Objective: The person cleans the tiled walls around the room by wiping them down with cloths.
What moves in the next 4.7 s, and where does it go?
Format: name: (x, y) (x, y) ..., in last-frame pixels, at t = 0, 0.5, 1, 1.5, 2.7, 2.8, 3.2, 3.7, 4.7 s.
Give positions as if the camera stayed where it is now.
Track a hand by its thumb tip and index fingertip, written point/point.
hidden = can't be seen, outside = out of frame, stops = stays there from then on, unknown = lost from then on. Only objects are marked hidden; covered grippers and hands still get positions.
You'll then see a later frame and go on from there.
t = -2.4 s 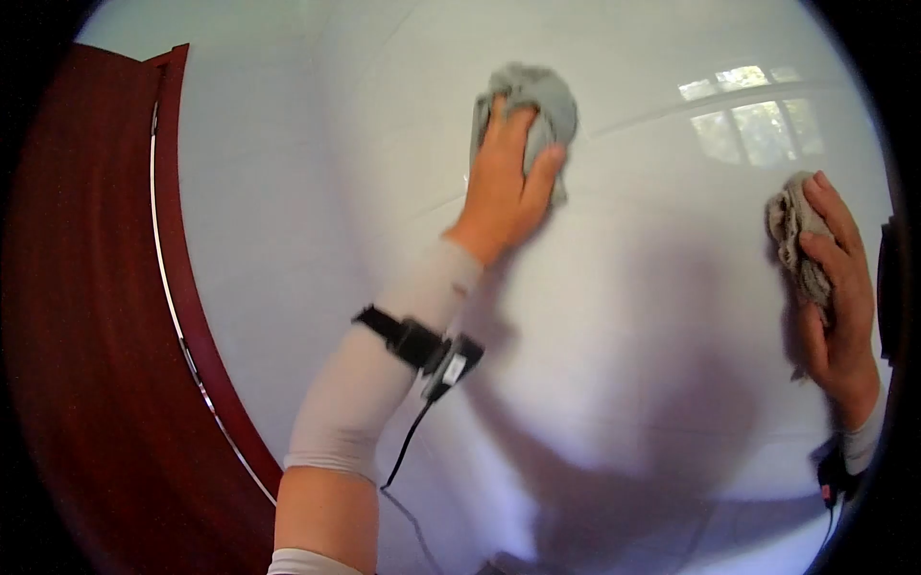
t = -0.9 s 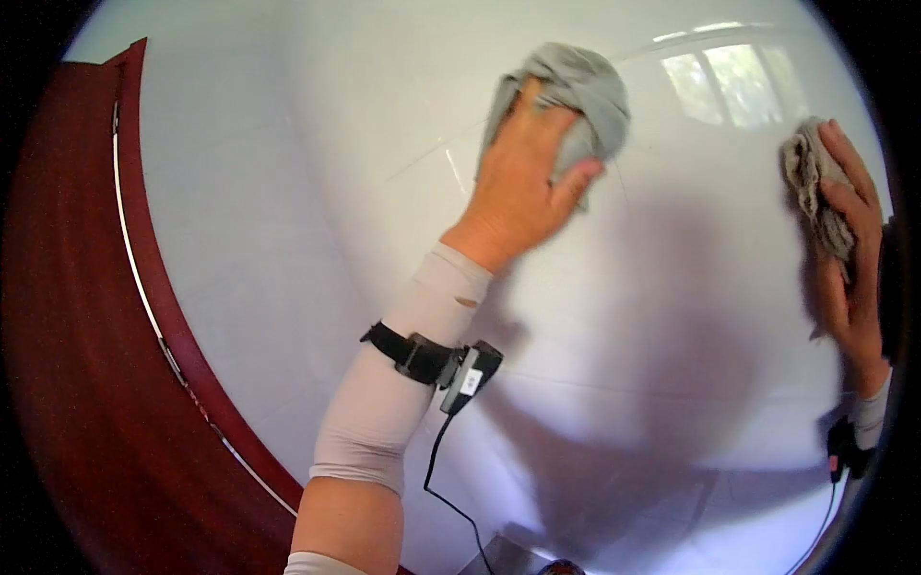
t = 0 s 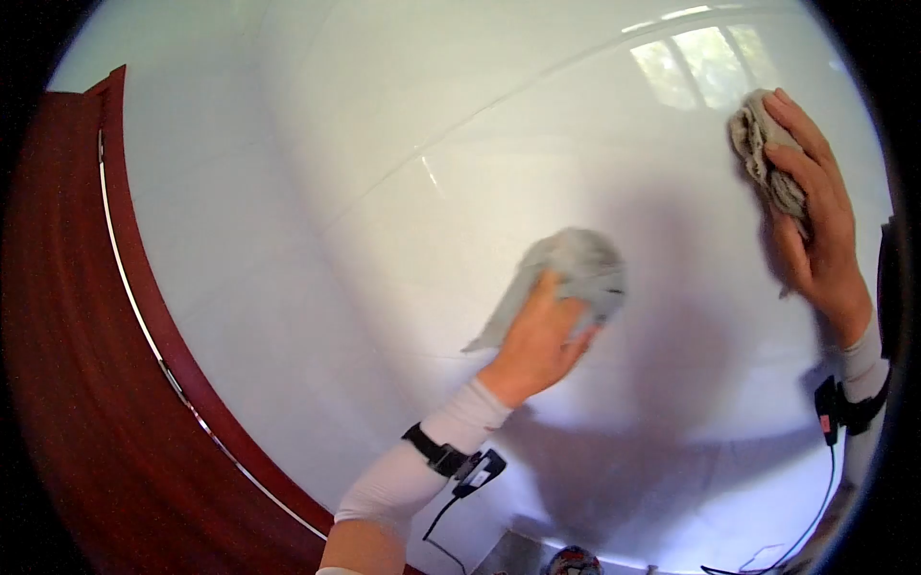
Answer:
grey-green cloth: (567, 276) (526, 38) (402, 149) (582, 241) (574, 348) (584, 325) (400, 285) (553, 326) (420, 259)
beige-brown rag: (767, 158) (781, 156) (782, 155) (774, 155) (770, 154) (782, 158) (768, 156) (791, 157) (770, 157)
left hand: (592, 328)/(585, 297) (568, 69)/(525, 19) (432, 163)/(398, 145) (594, 295)/(594, 258) (591, 389)/(588, 375) (593, 362)/(589, 347) (419, 291)/(402, 280) (569, 369)/(563, 343) (452, 278)/(429, 256)
right hand: (801, 199)/(771, 147) (816, 197)/(784, 144) (817, 194)/(783, 138) (807, 194)/(774, 141) (795, 187)/(778, 136) (803, 182)/(781, 135) (777, 198)/(777, 135) (805, 183)/(796, 131) (780, 184)/(785, 118)

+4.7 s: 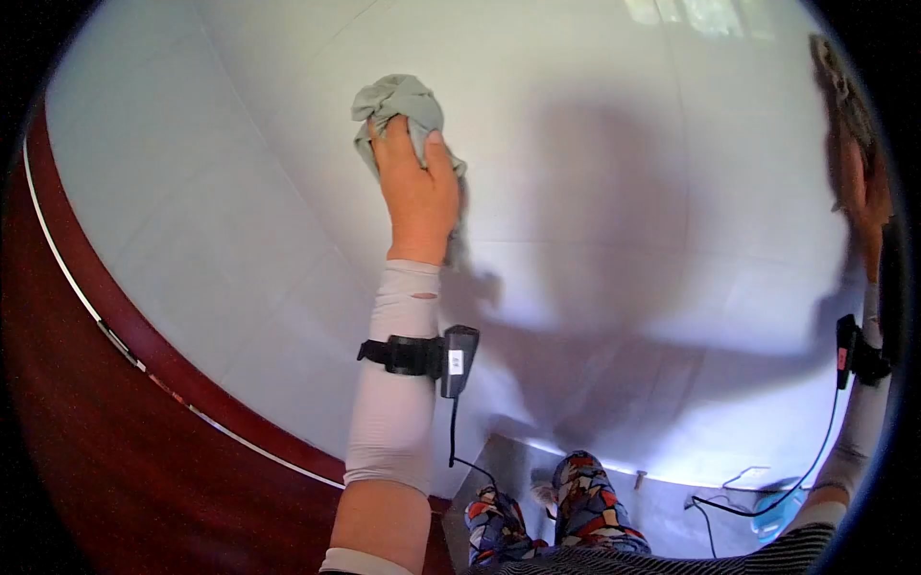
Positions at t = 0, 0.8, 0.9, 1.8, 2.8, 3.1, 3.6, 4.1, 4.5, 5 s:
grey-green cloth: (403, 121) (420, 131) (371, 135) (510, 242) (500, 232) (478, 233) (448, 220) (531, 224) (337, 145) (270, 133)
left hand: (447, 144)/(415, 118) (451, 165)/(424, 135) (401, 144)/(373, 124) (513, 278)/(520, 271) (514, 261)/(506, 243) (494, 269)/(496, 252) (462, 244)/(458, 237) (542, 272)/(532, 263) (363, 161)/(335, 147) (283, 127)/(264, 127)

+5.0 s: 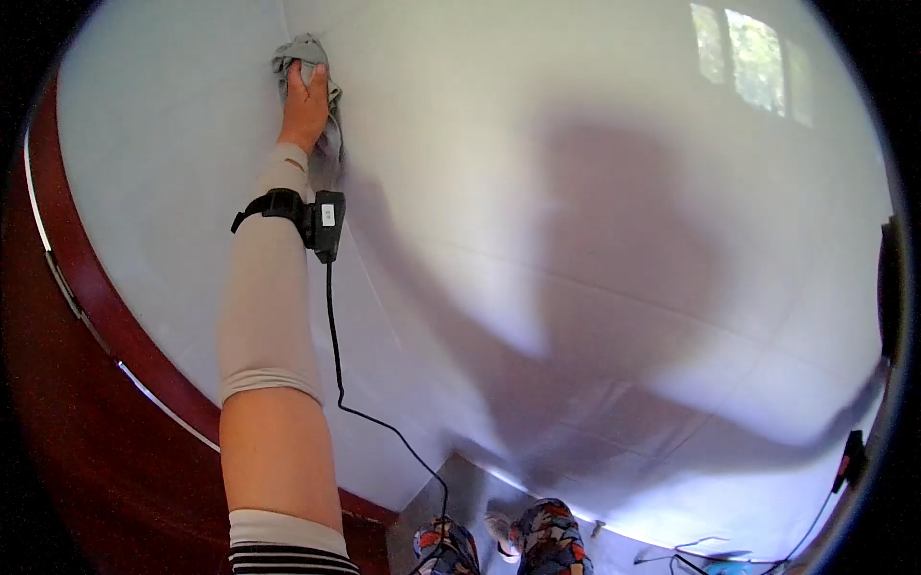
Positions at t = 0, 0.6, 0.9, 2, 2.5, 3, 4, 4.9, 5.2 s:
grey-green cloth: (304, 69) (347, 199) (488, 204) (427, 221) (338, 235) (488, 310) (697, 128) (621, 435) (618, 373)
left hand: (322, 64)/(297, 62) (362, 193)/(341, 192) (534, 254)/(509, 218) (469, 254)/(432, 222) (347, 226)/(327, 230) (524, 322)/(486, 305) (740, 169)/(723, 104) (617, 458)/(643, 452) (603, 407)/(623, 384)

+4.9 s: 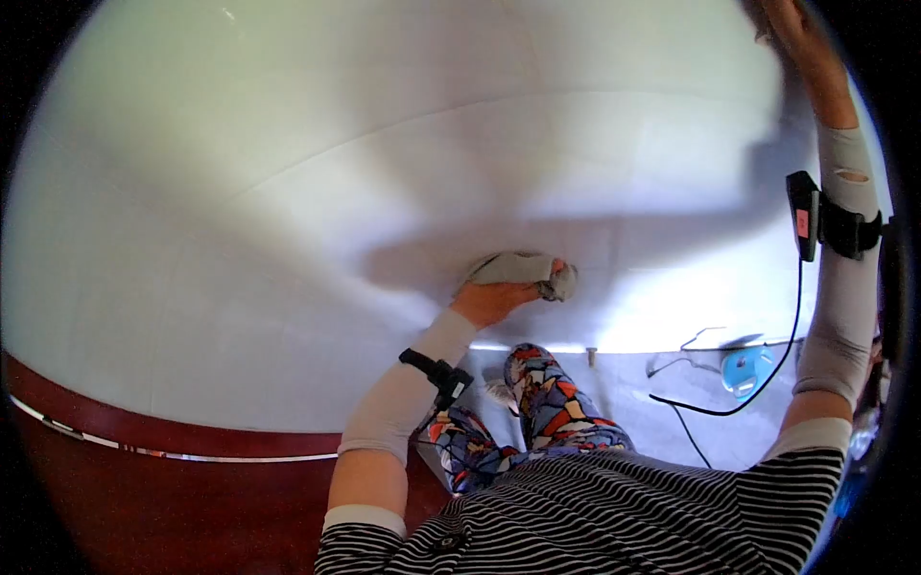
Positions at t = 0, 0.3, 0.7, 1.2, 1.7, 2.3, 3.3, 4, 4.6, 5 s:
grey-green cloth: (524, 273) (489, 219) (300, 250) (409, 246) (471, 236) (225, 236) (529, 244) (316, 44) (456, 255) (629, 221)
left hand: (532, 296)/(555, 282) (490, 255)/(498, 227) (294, 237)/(281, 251) (453, 248)/(420, 243) (484, 267)/(483, 248) (229, 231)/(221, 239) (560, 272)/(557, 250) (399, 62)/(339, 41) (502, 257)/(467, 250) (637, 257)/(648, 251)

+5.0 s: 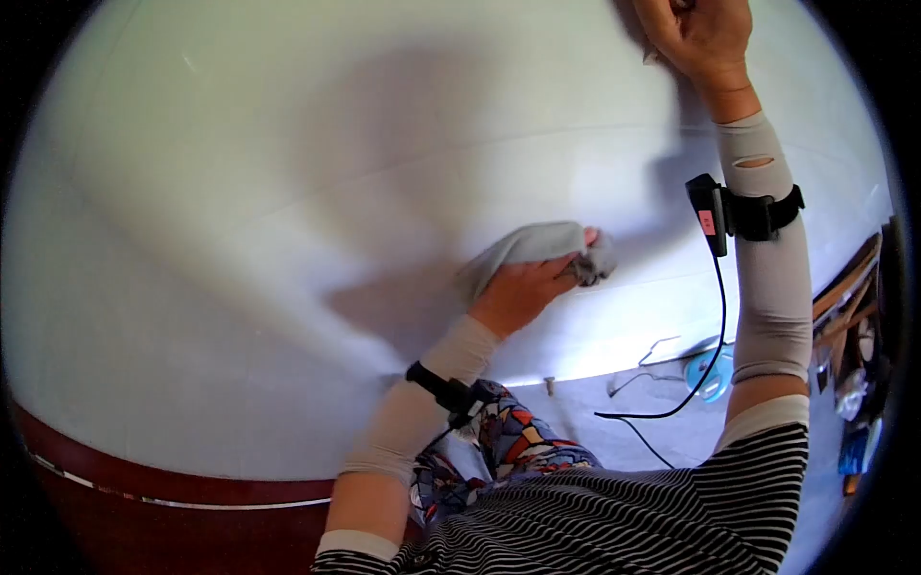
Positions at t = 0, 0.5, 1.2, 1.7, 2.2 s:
grey-green cloth: (547, 252) (273, 111) (304, 371) (297, 456) (32, 395)
beige-brown rag: (682, 6) outside outside hidden hidden
left hand: (558, 284)/(568, 276) (344, 125)/(284, 113) (263, 376)/(275, 336) (271, 455)/(277, 429) unknown

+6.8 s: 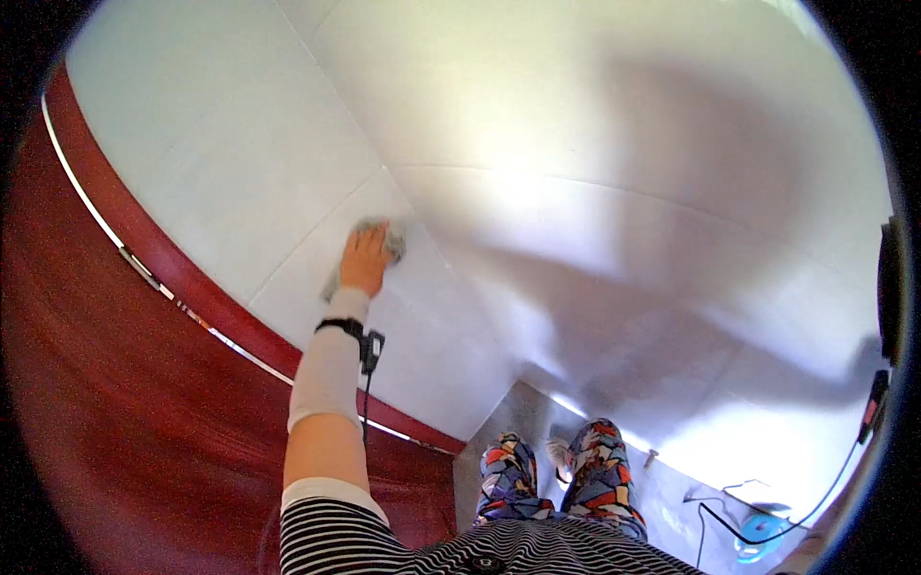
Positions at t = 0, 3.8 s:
grey-green cloth: (374, 244) (278, 280)
left hand: (384, 259)/(388, 247) (299, 298)/(285, 283)

